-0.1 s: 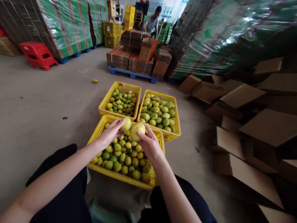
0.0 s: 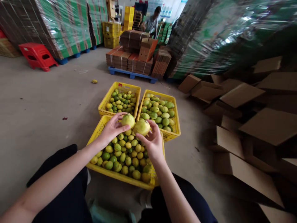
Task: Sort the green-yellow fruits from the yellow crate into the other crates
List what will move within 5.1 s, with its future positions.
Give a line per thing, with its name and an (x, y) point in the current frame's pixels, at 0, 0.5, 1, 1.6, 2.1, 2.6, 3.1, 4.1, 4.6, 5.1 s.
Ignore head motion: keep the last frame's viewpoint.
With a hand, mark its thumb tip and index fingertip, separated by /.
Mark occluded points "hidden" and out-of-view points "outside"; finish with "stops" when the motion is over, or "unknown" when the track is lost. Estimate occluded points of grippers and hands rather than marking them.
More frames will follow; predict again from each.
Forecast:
small green lemon: (128, 121) (133, 119) (130, 128) (126, 127) (126, 125) (127, 125) (127, 125) (133, 123) (122, 125) (125, 135)
large yellow lemon with dark spots: (142, 128) (145, 127) (142, 138) (143, 136) (147, 132) (148, 131) (147, 131) (148, 128) (136, 129) (141, 137)
left hand: (130, 125)/(127, 115) (130, 123)/(128, 114) (130, 121)/(132, 123) (126, 119)/(132, 123) (122, 119)/(132, 125) (123, 118)/(130, 126) (123, 118)/(131, 126) (135, 132)/(131, 116) (127, 122)/(127, 119) (129, 125)/(131, 134)
right hand: (138, 132)/(145, 121) (148, 130)/(147, 121) (145, 127)/(141, 130) (148, 128)/(141, 127) (150, 124)/(141, 128) (151, 123)/(142, 128) (151, 125)/(142, 129) (142, 134)/(150, 121) (135, 138)/(142, 124) (142, 127)/(137, 132)

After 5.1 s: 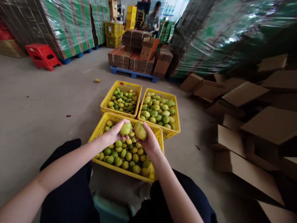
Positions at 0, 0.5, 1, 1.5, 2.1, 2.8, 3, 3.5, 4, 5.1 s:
small green lemon: (126, 129) (129, 121) (125, 126) (124, 129) (137, 145) hidden hidden hidden hidden hidden
large yellow lemon with dark spots: (141, 131) (147, 124) (149, 132) (155, 134) (175, 135) (137, 151) (132, 161) (145, 149) hidden hidden
left hand: (129, 120)/(131, 128) (137, 129)/(132, 116) (125, 117)/(130, 118) (127, 115)/(130, 120) (133, 140)/(136, 145) (123, 158)/(124, 152) (121, 160)/(123, 154) (112, 159)/(116, 152) (103, 150)/(106, 147) (97, 152)/(99, 148)
right hand: (142, 121)/(137, 126) (138, 128)/(149, 117) (156, 120)/(146, 122) (161, 119)/(154, 123) (181, 123)/(176, 123) (136, 139)/(134, 141) (130, 149)/(127, 152) (144, 139)/(142, 140) unknown

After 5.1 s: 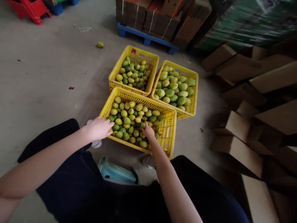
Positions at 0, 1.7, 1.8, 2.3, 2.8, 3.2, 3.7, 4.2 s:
pale yellow lemon: hidden (113, 109) (113, 109) (117, 108) (122, 113) (137, 114) (141, 118) (163, 120)
round bright yellow lemon: hidden hidden hidden hidden (145, 135) (173, 114) (175, 133) (183, 120)
left hand: (112, 130)/(112, 126) (113, 97)/(117, 100) (113, 98)/(117, 101) (118, 97)/(123, 101) (124, 103)/(127, 104) (135, 108)/(139, 107) (145, 107)/(154, 123) (168, 123)/(164, 108)
right hand: (142, 129)/(145, 122) (150, 130)/(149, 126) (149, 128)/(148, 124) (148, 127)/(148, 124) (142, 133)/(147, 135) (183, 114)/(172, 119) (183, 119)/(171, 129) (200, 111)/(180, 111)

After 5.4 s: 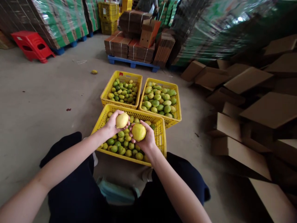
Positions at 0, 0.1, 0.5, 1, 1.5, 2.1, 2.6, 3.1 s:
pale yellow lemon: (122, 120) (123, 121) (124, 123) (120, 118) (128, 127) (136, 126) (140, 119) (161, 124)
round bright yellow lemon: (139, 132) (141, 132) (139, 129) (147, 123) (137, 122) (123, 122) (125, 119) (123, 121)
left hand: (123, 112)/(129, 116) (124, 113)/(130, 115) (122, 118)/(127, 119) (121, 110)/(124, 113) (126, 116)/(130, 116) (125, 110)/(130, 120) (122, 109)/(126, 110) (123, 105)/(127, 112)
right hand: (139, 120)/(134, 124) (140, 120)/(135, 124) (142, 120)/(137, 122) (148, 116)/(147, 113) (121, 130)/(130, 118) (131, 130)/(137, 118) (141, 119)/(143, 114) (173, 112)/(159, 117)

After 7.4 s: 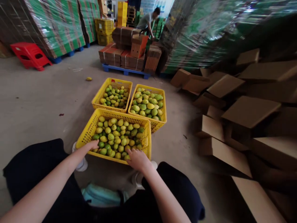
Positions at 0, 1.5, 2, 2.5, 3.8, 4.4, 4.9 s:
large green-yellow lemon: hidden (134, 125) (147, 126) (147, 124) (124, 118) (125, 122) (129, 123)
oval yellow lemon: hidden hidden hidden hidden (109, 117) (114, 119) (117, 126)
right hand: (128, 160)/(128, 153) (140, 119)/(135, 121) (152, 117)/(150, 120) (151, 115)/(151, 118) (119, 122)/(127, 112) (126, 118)/(129, 117) (123, 125)/(132, 118)

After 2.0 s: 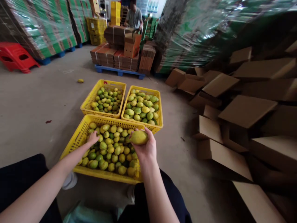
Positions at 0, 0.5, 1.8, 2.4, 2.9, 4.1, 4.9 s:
large green-yellow lemon: (139, 138) (139, 134) (110, 131) (112, 135) (116, 137) (119, 139) (117, 137)
oval yellow lemon: hidden hidden (94, 129) (98, 132) (101, 142) (104, 132) (103, 132)
left hand: (101, 137)/(99, 134) (105, 134)/(102, 130) (96, 138)/(96, 121) (95, 138)/(99, 128) (99, 152)/(104, 134) (99, 128)/(111, 133) (99, 122)/(107, 139)
right hand: (144, 127)/(143, 130) (143, 123)/(144, 126) (104, 136)/(114, 123) (111, 132)/(117, 128) (109, 140)/(120, 130) (121, 131)/(117, 135) (121, 127)/(114, 136)

